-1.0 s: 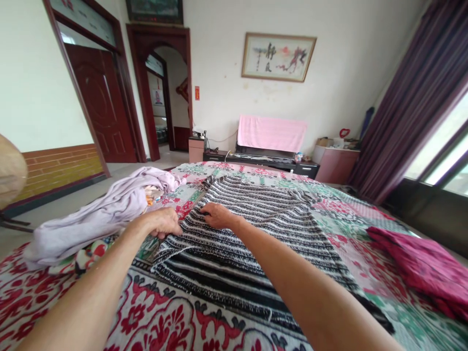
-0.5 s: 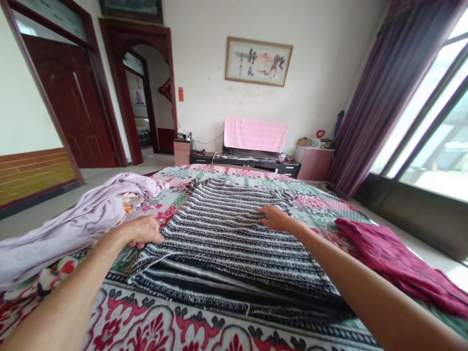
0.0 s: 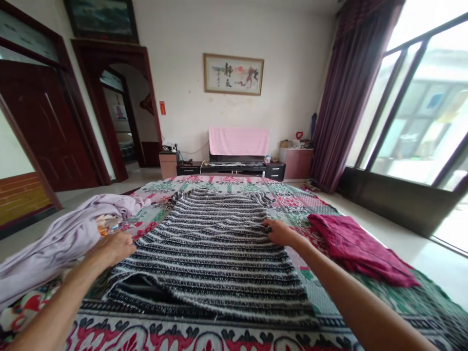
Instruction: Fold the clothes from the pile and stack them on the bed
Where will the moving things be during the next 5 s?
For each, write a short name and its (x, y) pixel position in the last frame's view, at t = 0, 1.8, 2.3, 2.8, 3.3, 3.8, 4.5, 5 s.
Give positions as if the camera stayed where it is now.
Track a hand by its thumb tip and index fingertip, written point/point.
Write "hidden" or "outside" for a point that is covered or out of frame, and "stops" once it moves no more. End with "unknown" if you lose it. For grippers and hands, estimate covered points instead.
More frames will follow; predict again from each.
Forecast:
black and white striped sweater: (214, 249) (193, 257) (203, 256) (204, 258) (201, 254) (210, 220) (216, 234) (217, 235)
left hand: (133, 246)/(127, 251) (142, 234)/(138, 227) (149, 233)/(146, 233) (137, 253)/(130, 256) (127, 227)/(125, 223) (147, 169)/(135, 163) (163, 243)/(159, 251) (172, 239)/(164, 250)

